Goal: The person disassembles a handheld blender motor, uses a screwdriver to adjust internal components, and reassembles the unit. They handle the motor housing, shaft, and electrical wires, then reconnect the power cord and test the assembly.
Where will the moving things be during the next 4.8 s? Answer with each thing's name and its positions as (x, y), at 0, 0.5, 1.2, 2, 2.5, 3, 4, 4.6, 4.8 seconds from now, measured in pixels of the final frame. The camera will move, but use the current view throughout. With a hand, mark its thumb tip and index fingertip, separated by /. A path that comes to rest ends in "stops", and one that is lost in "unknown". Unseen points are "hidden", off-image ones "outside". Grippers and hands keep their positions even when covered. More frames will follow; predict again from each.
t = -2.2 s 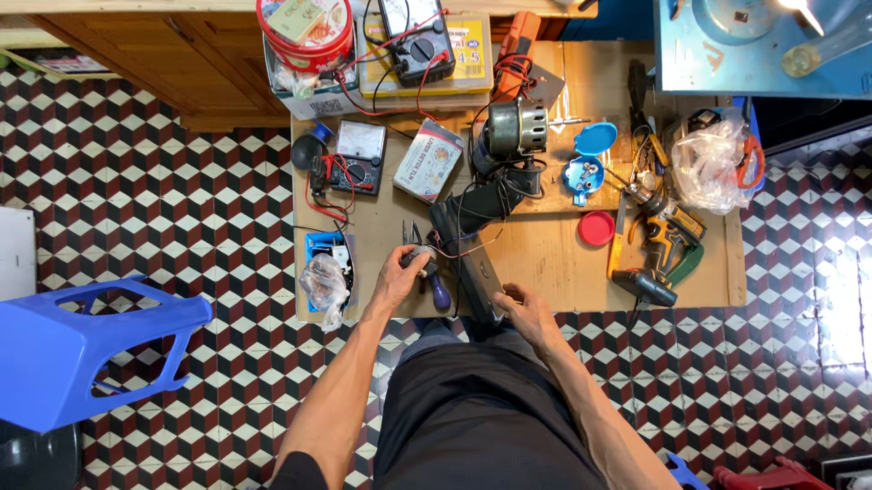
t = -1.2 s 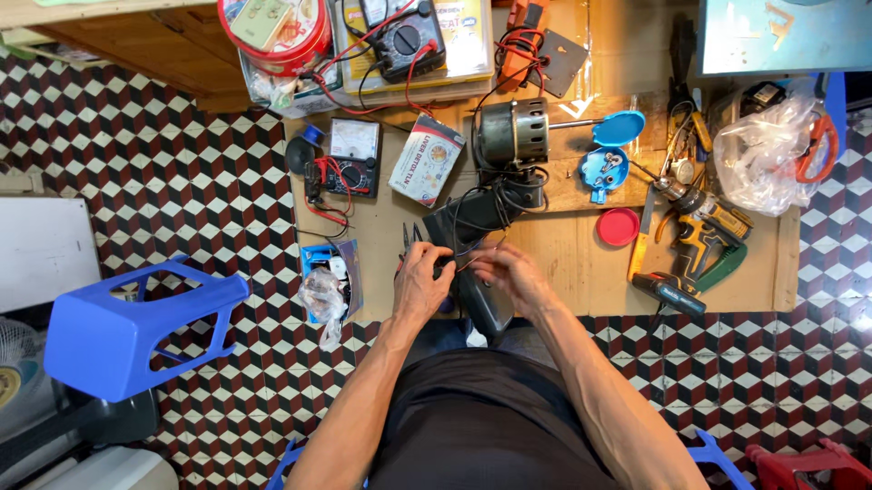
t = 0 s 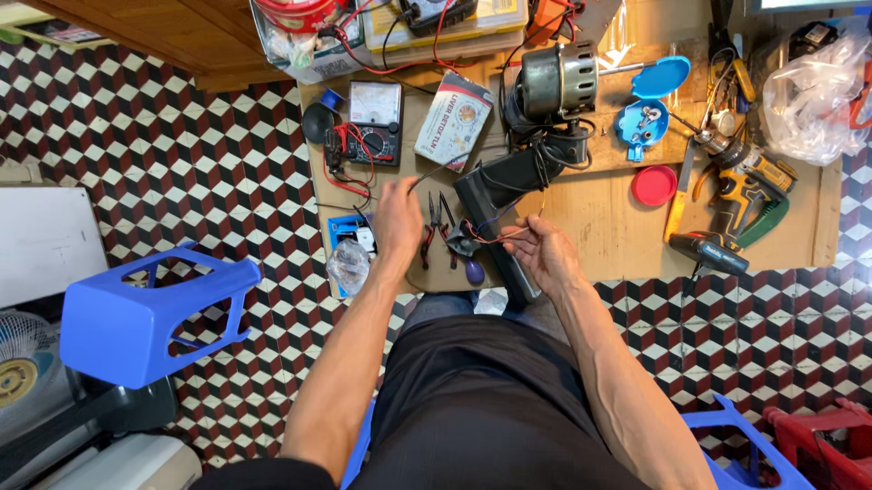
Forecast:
fan motor with black stand: (518, 170) (518, 170) (518, 170) (526, 167) (527, 172) (523, 175) (540, 173) (535, 196) (542, 182)
small gear motor with bracket and wires: (462, 244) (473, 241) (580, 250) (665, 176) stops
left hand: (417, 193)/(414, 177) (478, 249)/(465, 217) (478, 247)/(461, 235) (503, 74)/(499, 81) (512, 134)/(514, 124) (512, 137)/(511, 125) (543, 133)/(534, 54) (532, 136)/(505, 57) (541, 119)/(517, 42)
right hand: (535, 215)/(519, 221) (522, 223)/(507, 229) (578, 224)/(577, 221) (534, 199)/(546, 185) (527, 169)/(529, 160) (529, 161)/(534, 156) (520, 173)/(530, 162) (523, 184)/(500, 189) (529, 170)/(504, 179)

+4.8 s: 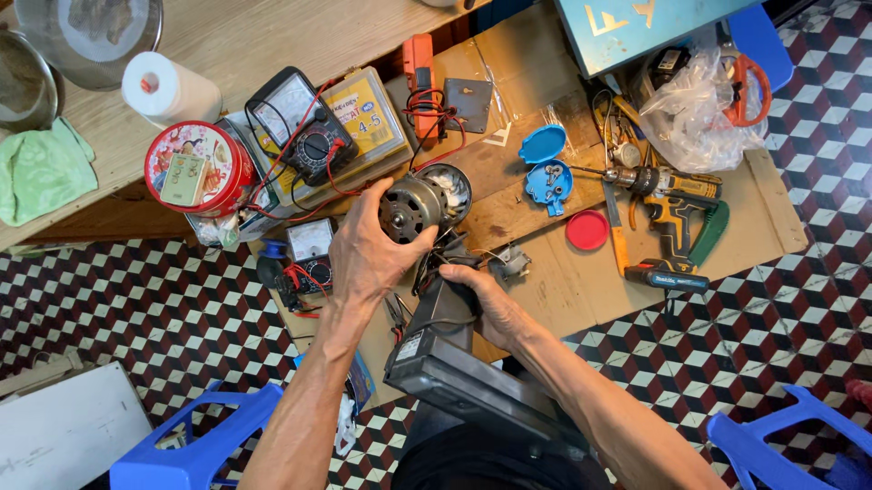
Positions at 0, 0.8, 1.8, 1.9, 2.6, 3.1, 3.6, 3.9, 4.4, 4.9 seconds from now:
fan motor with black stand: (450, 289) (499, 253) (526, 225) (526, 226) (547, 191) (543, 167) (535, 163) (536, 174) (550, 178) (552, 182)
left hand: (434, 230)/(389, 176) (464, 186)/(416, 149) (434, 181)/(418, 152) (435, 178)/(419, 150) (445, 172)/(426, 140) (436, 180)/(421, 146) (429, 185)/(418, 156) (433, 190)/(413, 160) (459, 190)/(414, 156) (464, 190)/(426, 167)
right hand: (446, 270)/(432, 280) (481, 229)/(483, 253) (536, 167)/(538, 162) (594, 148)/(591, 131) (598, 263)/(586, 262) (604, 209)/(578, 209) (594, 192)/(568, 203) (595, 215)/(561, 215) (610, 209)/(568, 211) (554, 262)/(552, 258)

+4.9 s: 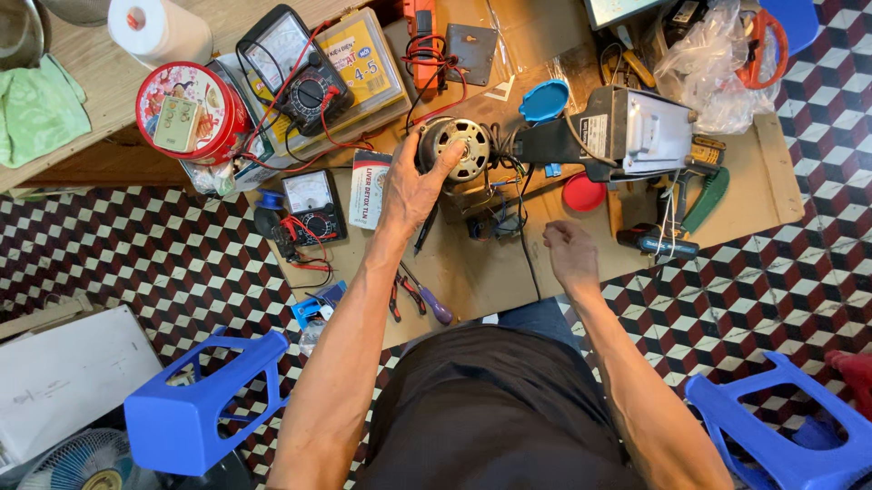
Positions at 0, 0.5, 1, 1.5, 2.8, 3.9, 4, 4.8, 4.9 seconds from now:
small gear motor with bracket and wires: (505, 222) (506, 221) (519, 228) (566, 227) (565, 182) (517, 147) (515, 150) (554, 242) (565, 257)
left hand: (461, 147)/(424, 121) (454, 142)/(423, 124) (458, 140)/(424, 122) (462, 137)/(425, 121) (471, 132)/(425, 116) (492, 189)/(464, 158) (519, 189)/(471, 153) (549, 258)/(526, 225) (559, 274)/(541, 240)
right hand: (550, 224)/(549, 220) (526, 216)/(512, 222) (533, 231)/(530, 229) (577, 226)/(580, 225) (601, 173)/(604, 159) (536, 119)/(528, 112) (539, 123)/(530, 114) (578, 113)/(574, 93) (578, 105)/(574, 85)

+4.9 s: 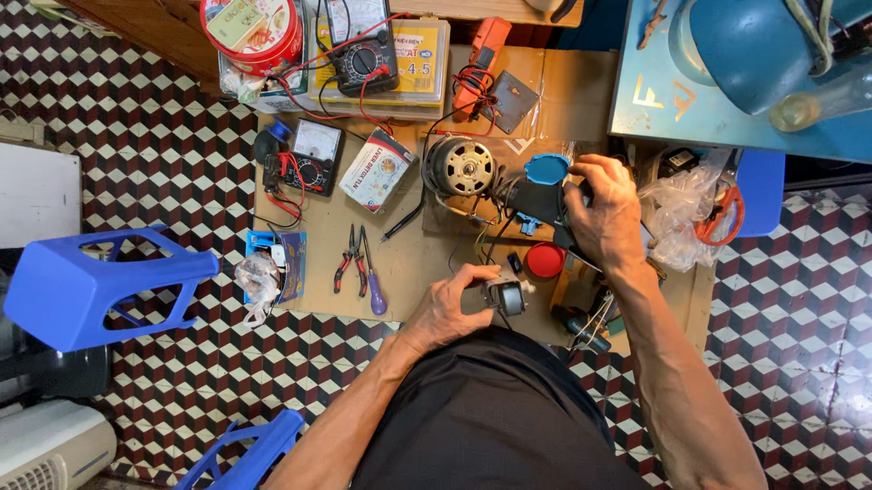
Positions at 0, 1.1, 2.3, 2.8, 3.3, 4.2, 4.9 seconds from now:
small gear motor with bracket and wires: (501, 295) (413, 171) (428, 173) (443, 182) (466, 240) (492, 250) (501, 247)
left hand: (491, 311)/(490, 275) (405, 178)/(400, 164) (421, 184)/(410, 167) (444, 205)/(420, 160) (486, 260)/(463, 213) (492, 271)/(485, 227) (473, 274)/(505, 253)

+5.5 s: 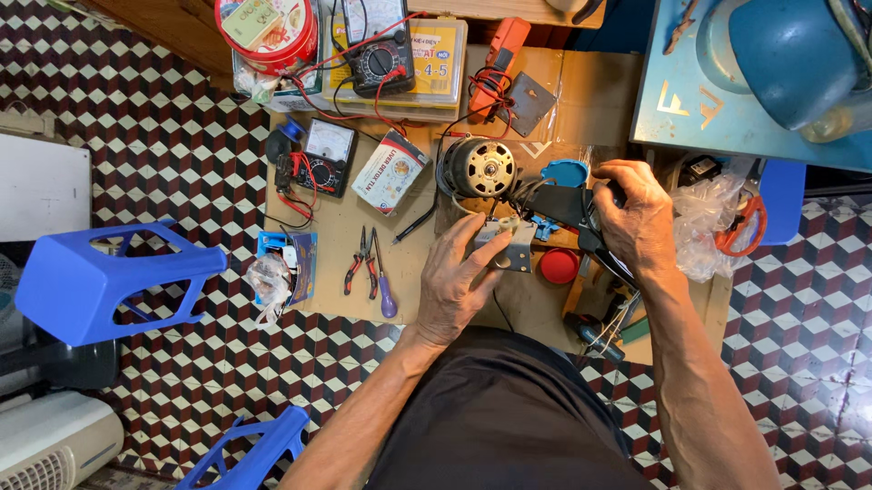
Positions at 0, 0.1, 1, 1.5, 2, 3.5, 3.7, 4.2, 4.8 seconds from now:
small gear motor with bracket and wires: (505, 244) (503, 242) (494, 206) (491, 204) (489, 206) (498, 189) (498, 189) (493, 194) (495, 196)
left hand: (498, 276)/(504, 234) (502, 270)/(498, 225) (479, 214)/(480, 206) (475, 211)/(480, 211) (465, 215)/(479, 202) (467, 192)/(492, 202) (463, 194)/(491, 200) (463, 199)/(488, 204) (466, 195)/(486, 207)
right hand: (602, 185)/(598, 172) (601, 183)/(598, 170) (603, 182)/(599, 169) (603, 183)/(598, 170) (601, 183)/(599, 168) (598, 187)/(599, 172) (597, 186)/(598, 171) (579, 192)/(594, 170) (493, 223)/(520, 171)

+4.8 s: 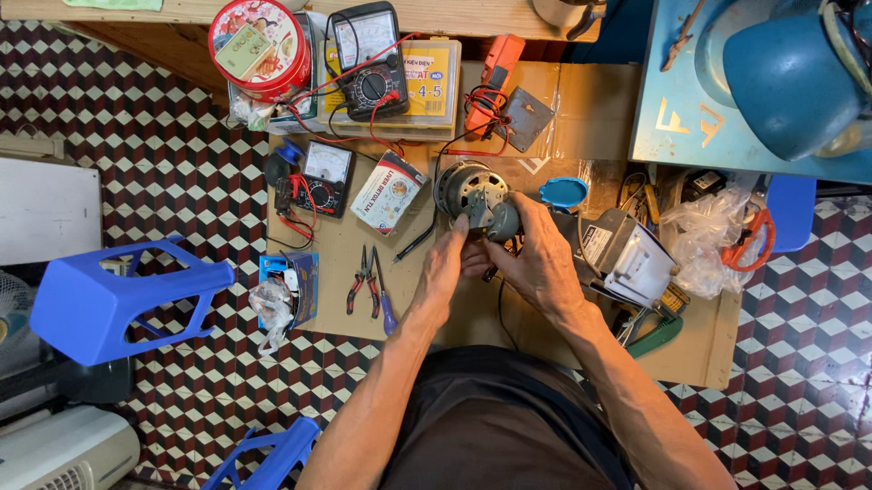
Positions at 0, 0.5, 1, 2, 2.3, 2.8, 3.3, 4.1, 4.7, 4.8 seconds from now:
small gear motor with bracket and wires: (492, 218) (487, 222) (484, 223) (488, 230) (490, 229) (495, 230) (499, 225) (482, 231) (470, 247) (468, 247)
left hand: (463, 217)/(485, 227) (475, 256)/(489, 189) (454, 250)/(480, 195) (463, 251)/(483, 196) (463, 246)/(484, 193) (464, 249)/(492, 191) (468, 249)/(493, 186) (454, 253)/(478, 196) (439, 264)/(470, 207) (436, 267)/(468, 209)
right hand: (491, 245)/(516, 194) (484, 250)/(508, 194) (482, 263)/(514, 198) (484, 271)/(523, 212) (484, 268)/(526, 212) (484, 268)/(525, 216) (490, 263)/(529, 209) (484, 280)/(529, 221) (534, 337)/(572, 274) (533, 337)/(572, 277)

